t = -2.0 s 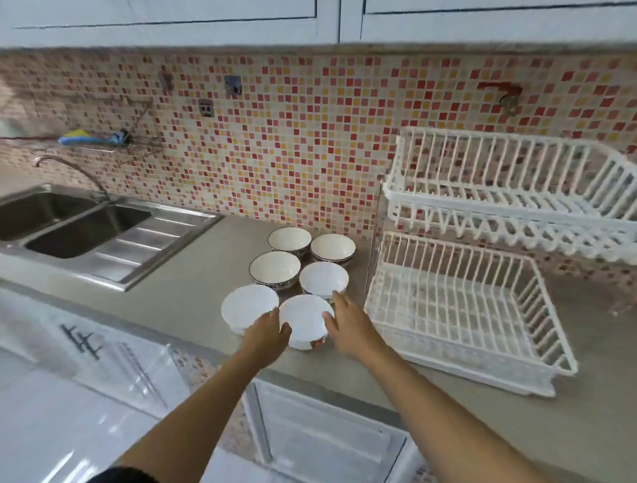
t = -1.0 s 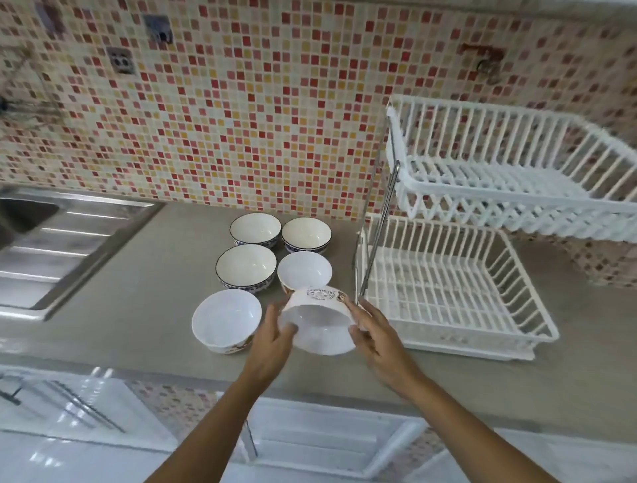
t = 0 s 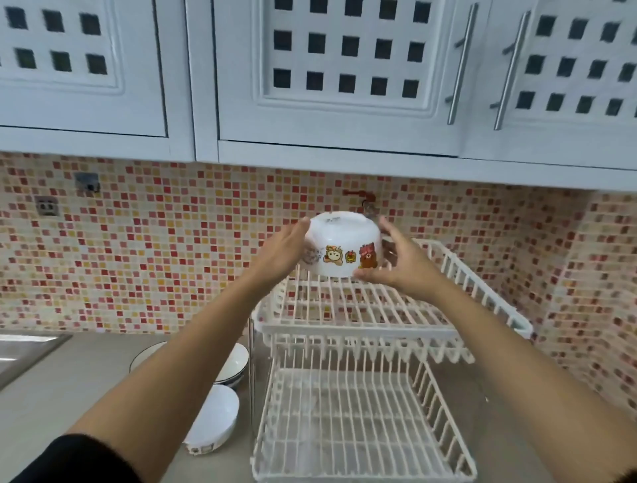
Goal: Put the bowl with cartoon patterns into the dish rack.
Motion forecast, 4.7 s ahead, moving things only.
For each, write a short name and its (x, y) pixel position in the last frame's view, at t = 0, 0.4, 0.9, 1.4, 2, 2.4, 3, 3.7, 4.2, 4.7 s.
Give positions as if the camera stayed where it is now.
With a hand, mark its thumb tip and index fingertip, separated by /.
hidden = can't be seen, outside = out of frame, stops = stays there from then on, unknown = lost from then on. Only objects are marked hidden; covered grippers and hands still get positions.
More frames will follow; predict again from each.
white bowl with cartoon bears: (341, 245) (327, 279) (331, 284) (326, 296) stops
white bowl with colorful animal patterns: outside outside outside outside outside outside (139, 230) (340, 249) (336, 277) (326, 275)
left hand: (307, 216)/(316, 230) (317, 245)/(308, 261) (324, 252)/(308, 262) (192, 247)/(188, 247) outside outside/(24, 467) (90, 215)/(125, 220) (325, 215)/(316, 241) (329, 257)/(310, 262) (279, 230)/(261, 218)
right hand: (351, 277)/(377, 217) (337, 303)/(343, 254) (345, 310)/(347, 255) (209, 259)/(224, 219) outside/(139, 470) outside/(118, 462) (187, 233)/(213, 189) (336, 278)/(348, 233) (345, 299)/(348, 266) (295, 240)/(317, 211)

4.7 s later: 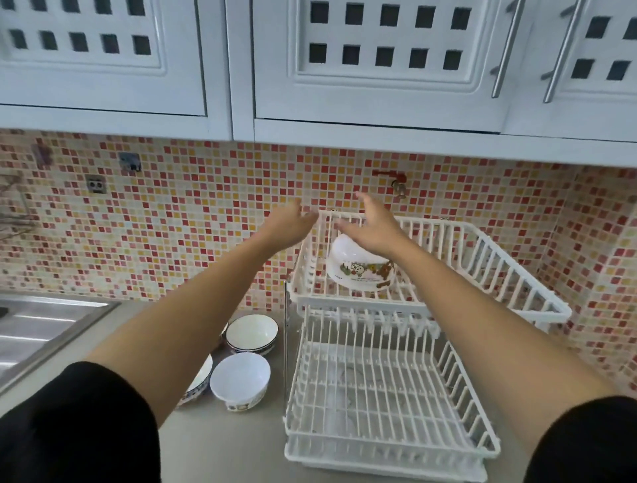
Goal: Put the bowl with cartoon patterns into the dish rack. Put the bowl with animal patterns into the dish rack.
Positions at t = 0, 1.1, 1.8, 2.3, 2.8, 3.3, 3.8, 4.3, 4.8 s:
white bowl with cartoon bears: (240, 380) (242, 381) (236, 374) (224, 305) (284, 220) (360, 228) (366, 252) (366, 259) (359, 263)
left hand: (312, 208)/(294, 197) (217, 385)/(210, 390) (211, 386)/(196, 364) (212, 337)/(193, 287) (246, 221)/(235, 179) (340, 208)/(340, 203) (362, 260)/(342, 227) (359, 264)/(338, 230) (265, 245)/(258, 218)
right hand: (328, 217)/(349, 190) (254, 376)/(272, 376) (245, 400)/(251, 387) (248, 293)/(247, 301) (318, 224)/(313, 223) (403, 232)/(399, 224) (379, 265)/(387, 233) (379, 269)/(388, 237) (295, 232)/(318, 202)

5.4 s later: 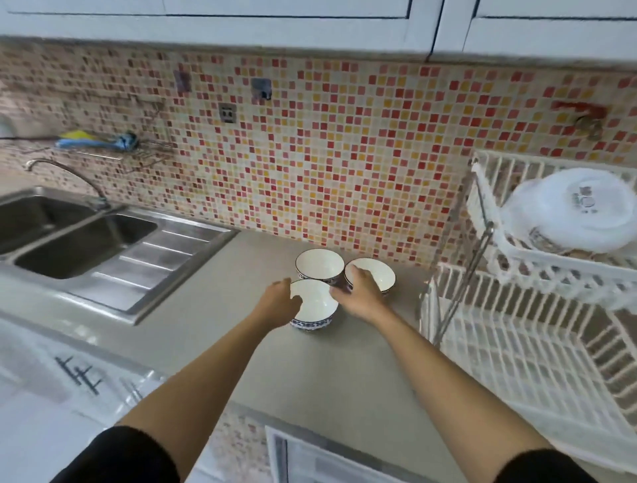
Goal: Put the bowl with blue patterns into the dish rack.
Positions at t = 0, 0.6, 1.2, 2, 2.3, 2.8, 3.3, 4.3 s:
bowl with blue floral patterns: (313, 304) (309, 302) (314, 276) outside outside outside outside outside
left hand: (295, 297)/(287, 285) (284, 299)/(278, 300) (280, 269)/(278, 265) (586, 117)/(560, 110) outside outside outside outside
right hand: (328, 289)/(341, 277) (329, 299)/(339, 300) (342, 274)/(347, 272) outside outside outside outside outside

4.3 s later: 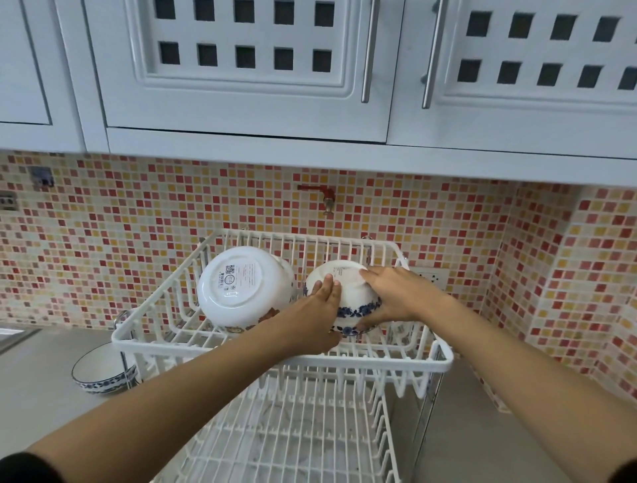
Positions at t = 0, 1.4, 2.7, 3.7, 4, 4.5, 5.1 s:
bowl with blue floral patterns: (343, 296) (348, 302) hidden hidden hidden (334, 317) (334, 317)
bowl with blue floral patterns: (104, 369) (104, 369) (104, 369) (56, 386) outside outside (291, 239)
left hand: (344, 330)/(339, 275) (324, 302)/(340, 262) (19, 406)/(19, 401) (15, 391)/(33, 360) outside outside (290, 283)/(290, 197)
right hand: (353, 330)/(361, 275) (359, 316)/(366, 254) (85, 389)/(115, 386) (74, 409)/(91, 385) outside/(10, 384) outside (312, 290)/(342, 187)

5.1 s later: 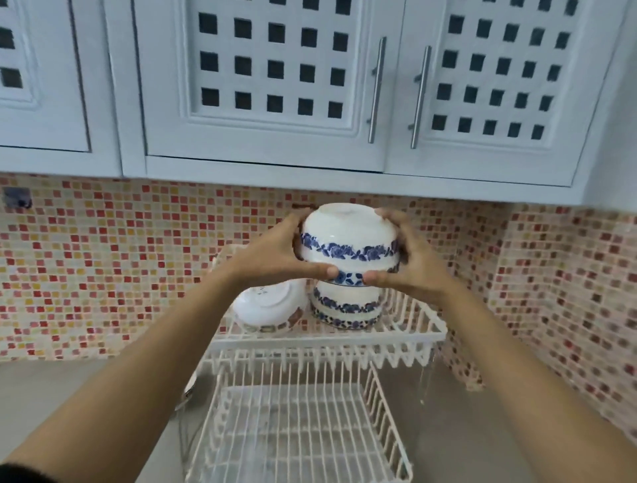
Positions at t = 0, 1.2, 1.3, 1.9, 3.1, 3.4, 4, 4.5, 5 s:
bowl with blue floral patterns: (349, 244) (350, 289) stops
bowl with blue geometric bands: (188, 386) (188, 386) (188, 386) (188, 386) (173, 390) (171, 397) (79, 425) (56, 262) (320, 221)
left hand: (344, 277)/(324, 215) (349, 305)/(335, 255) (348, 289)/(336, 240) (125, 285)/(130, 252) (136, 388)/(126, 389) (130, 404)/(125, 387) outside/(0, 406) outside (246, 169)/(271, 183)
right hand: (360, 281)/(374, 207) (366, 313)/(361, 259) (366, 304)/(365, 251) (140, 273)/(167, 243) (178, 381)/(193, 393) (172, 411)/(163, 419) (86, 446)/(109, 424) (87, 269)/(107, 262) (376, 207)/(350, 206)

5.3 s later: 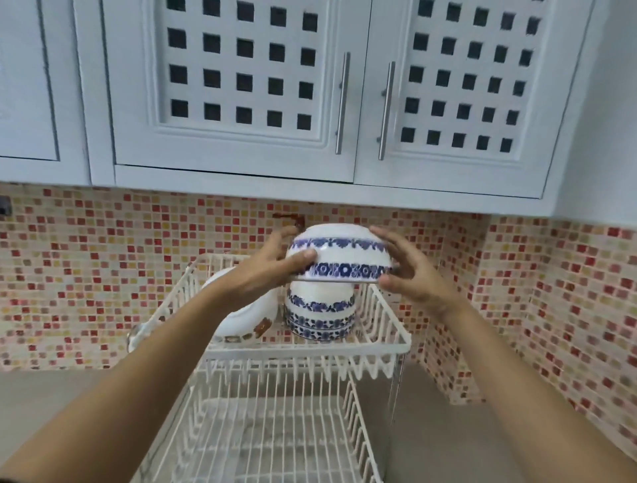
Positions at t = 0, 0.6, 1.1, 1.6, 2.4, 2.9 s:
bowl with blue geometric bands: (338, 254) (338, 295) (332, 305) (326, 303) stops
left hand: (321, 256)/(306, 233) (325, 331)/(318, 250) (322, 342)/(317, 263) (253, 305)/(244, 245) (268, 331)/(240, 268) (247, 278)/(235, 252)
right hand: (375, 284)/(366, 230) (352, 338)/(351, 252) (354, 340)/(344, 260) (338, 338)/(350, 258) (315, 332)/(346, 263) (329, 287)/(341, 262)

